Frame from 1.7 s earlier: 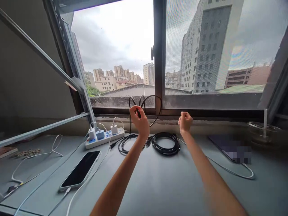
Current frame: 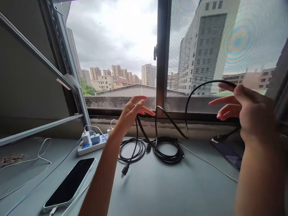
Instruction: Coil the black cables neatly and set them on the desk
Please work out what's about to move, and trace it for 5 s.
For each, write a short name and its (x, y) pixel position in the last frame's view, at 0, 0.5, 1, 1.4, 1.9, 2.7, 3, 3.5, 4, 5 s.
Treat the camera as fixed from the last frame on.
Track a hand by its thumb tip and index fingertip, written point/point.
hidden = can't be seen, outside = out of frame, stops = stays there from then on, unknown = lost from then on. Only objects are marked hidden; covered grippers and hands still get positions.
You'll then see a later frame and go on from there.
black HDMI cable: (173, 120) (163, 121) (163, 122) (171, 116) (169, 125) (181, 104) (169, 122) (175, 127) (182, 110) (170, 114)
left hand: (146, 101)/(150, 100) (156, 105)/(161, 97) (162, 112)/(168, 100) (156, 114)/(145, 115) (158, 100)/(153, 96) (161, 104)/(165, 114) (153, 107)/(145, 119) (157, 116)/(157, 124) (176, 124)/(184, 152) (156, 104)/(159, 107)
right hand: (234, 84)/(217, 86) (182, 101)/(175, 107) (170, 109)/(166, 105) (185, 97)/(184, 90) (168, 110)/(167, 98) (191, 97)/(200, 78) (173, 109)/(174, 97) (176, 107)/(174, 98) (192, 103)/(196, 102) (172, 107)/(182, 85)

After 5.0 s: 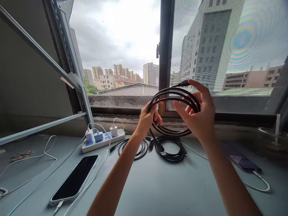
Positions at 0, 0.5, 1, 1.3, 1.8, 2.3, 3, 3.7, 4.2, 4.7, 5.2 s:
black HDMI cable: (174, 112) (170, 117) (167, 118) (169, 117) (168, 114) hidden (174, 128) (200, 127) (205, 129) (180, 140) (175, 146)
left hand: (160, 102)/(162, 105) (165, 99)/(163, 111) (154, 96)/(154, 113) (158, 97)/(152, 115) (154, 93)/(138, 114) (148, 92)/(137, 114) (171, 104)/(156, 119) (174, 103)/(165, 122) (179, 109)/(170, 123) (171, 130)/(167, 134) (165, 144)/(164, 138)
right hand: (176, 104)/(186, 82) (180, 101)/(176, 94) (177, 103)/(175, 98) (180, 105)/(181, 93) (174, 104)/(176, 105) (175, 103)/(180, 121) (173, 113)/(167, 104) (176, 118)/(168, 108) (174, 118)/(168, 118) (173, 127)/(168, 125) (172, 143)/(172, 143)

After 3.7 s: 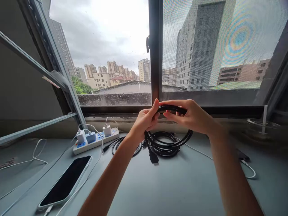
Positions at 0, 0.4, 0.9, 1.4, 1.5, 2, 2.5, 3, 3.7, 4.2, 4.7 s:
black HDMI cable: hidden hidden (171, 136) (167, 143) (166, 143) (165, 142) (165, 143) (162, 145) stops
black HDMI cable: (126, 146) (126, 146) (126, 146) (126, 146) (126, 146) (126, 146) (126, 146) (126, 146) (127, 147) (129, 137) (118, 112)
left hand: (161, 100)/(154, 121) (167, 106)/(160, 121) (164, 127)/(160, 131) (159, 141)/(158, 135) (158, 140)/(158, 135) (155, 138)/(158, 134) (156, 137)/(157, 133) (149, 128)/(147, 129) (140, 149)/(139, 147) (130, 123)/(130, 127) (115, 94)/(118, 99)
right hand: (164, 116)/(157, 105) (163, 115)/(157, 115) (166, 124)/(161, 123) (165, 140)/(166, 139) (165, 140)/(166, 139) (166, 136)/(167, 136) (167, 133)/(167, 132) (170, 125)/(169, 123) (165, 120)/(167, 118) (166, 116)/(168, 118) (150, 131)/(152, 132)

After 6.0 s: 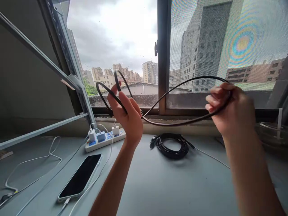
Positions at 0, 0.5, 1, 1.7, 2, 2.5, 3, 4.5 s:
black HDMI cable: (155, 105) (180, 110) (174, 119) (172, 127) (173, 129) (179, 126) (184, 110) (173, 109)
left hand: (122, 93)/(122, 87) (125, 90)/(124, 94) (162, 100)/(161, 110) (171, 104)/(168, 110) (170, 105)/(170, 109) (163, 101)/(163, 101) (165, 103)/(161, 114) (167, 109)/(169, 110)
right hand: (223, 84)/(229, 92) (259, 63)/(246, 73) (195, 90)/(187, 93) (163, 119)/(165, 110) (165, 121)/(163, 110) (179, 105)/(178, 100) (196, 90)/(196, 83) (178, 105)/(171, 91)

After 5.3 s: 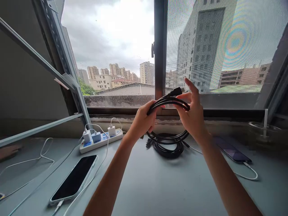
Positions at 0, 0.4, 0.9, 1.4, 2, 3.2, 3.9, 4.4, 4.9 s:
black HDMI cable: (168, 118) (159, 118) (168, 121) (177, 122) (161, 119) (165, 115) (175, 110) (169, 113) (168, 140)
left hand: (160, 108)/(164, 111) (155, 102)/(152, 116) (157, 100)/(148, 115) (164, 102)/(158, 120) (153, 106)/(149, 119) (151, 99)/(148, 114) (169, 113)/(166, 116) (158, 104)/(157, 110) (161, 133)/(160, 131)
right hand: (172, 102)/(182, 81) (165, 103)/(167, 110) (169, 107)/(178, 129) (172, 107)/(172, 115) (161, 108)/(161, 103) (176, 94)/(168, 90) (182, 92)/(184, 90) (180, 103)/(177, 97) (178, 135)/(173, 132)

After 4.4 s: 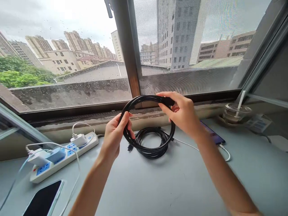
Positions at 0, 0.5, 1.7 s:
black HDMI cable: (148, 123) (152, 140) (151, 143)
left hand: (131, 112)/(131, 118) (143, 136)/(142, 132) (128, 131)/(128, 140)
right hand: (162, 106)/(157, 97) (162, 134)/(157, 129) (160, 124)/(158, 125)

